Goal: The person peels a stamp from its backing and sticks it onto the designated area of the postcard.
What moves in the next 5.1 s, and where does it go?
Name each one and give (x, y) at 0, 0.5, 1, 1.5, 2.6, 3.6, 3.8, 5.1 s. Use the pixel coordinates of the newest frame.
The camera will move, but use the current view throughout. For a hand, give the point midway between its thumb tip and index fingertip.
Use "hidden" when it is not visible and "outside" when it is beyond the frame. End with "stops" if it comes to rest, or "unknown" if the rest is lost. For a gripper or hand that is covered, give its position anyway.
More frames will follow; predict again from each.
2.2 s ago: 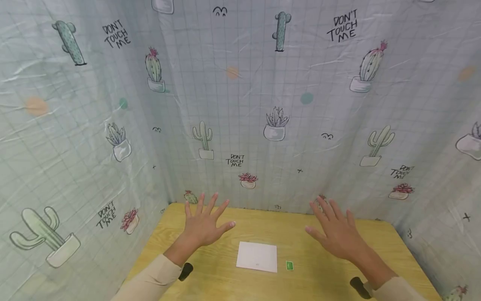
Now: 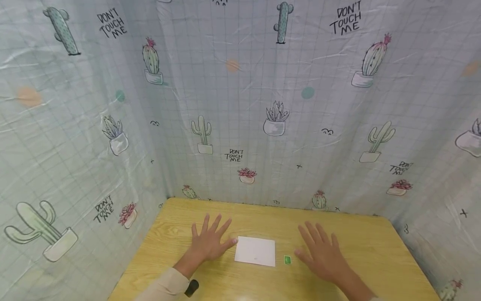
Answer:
left hand: (232, 230) (233, 235) (236, 238) (237, 240) unknown
right hand: (296, 239) (293, 247) (291, 254) (289, 258) stops

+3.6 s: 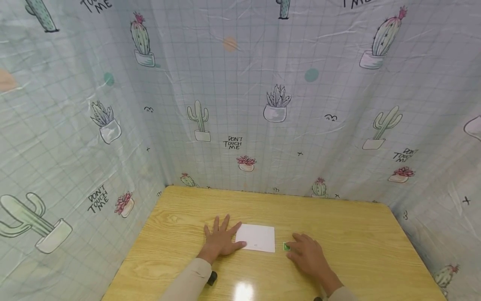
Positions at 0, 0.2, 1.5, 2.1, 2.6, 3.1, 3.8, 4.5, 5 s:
green postage stamp: (286, 247) (286, 247) (286, 246) (286, 245) (287, 242) (288, 242) (288, 241) (288, 237) (286, 234)
right hand: (286, 250) (286, 250) (286, 249) (286, 247) (287, 244) (288, 243) (287, 242) (286, 237) (283, 234)

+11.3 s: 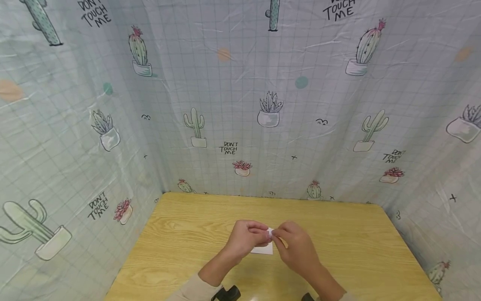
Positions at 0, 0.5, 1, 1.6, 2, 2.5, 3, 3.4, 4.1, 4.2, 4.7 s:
right hand: (271, 237) (270, 240) (272, 240) (273, 239) (272, 238) (271, 237) (272, 237) (273, 238) (275, 236) (276, 236) (281, 237)

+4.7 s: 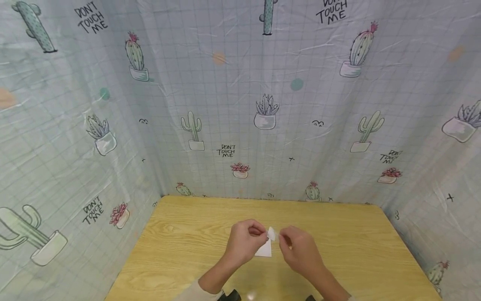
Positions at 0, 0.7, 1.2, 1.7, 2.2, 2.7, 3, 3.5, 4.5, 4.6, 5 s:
small white stamp backing paper: (280, 237) (287, 256) (293, 268) stops
left hand: (267, 236) (261, 232) (261, 232) (265, 233) (269, 236) (272, 239) (269, 236) (265, 235) (246, 232) (243, 232) (238, 234)
right hand: (279, 239) (302, 267) (282, 252) (269, 241) stops

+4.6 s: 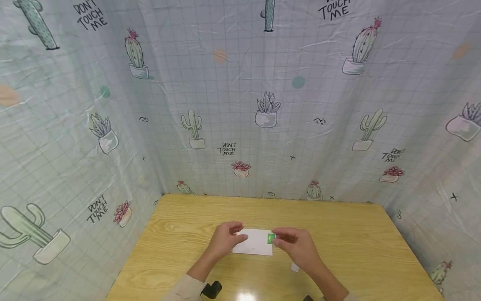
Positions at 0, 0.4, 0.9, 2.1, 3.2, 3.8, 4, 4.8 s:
left hand: (244, 231) (239, 233) (240, 232) (241, 237) stops

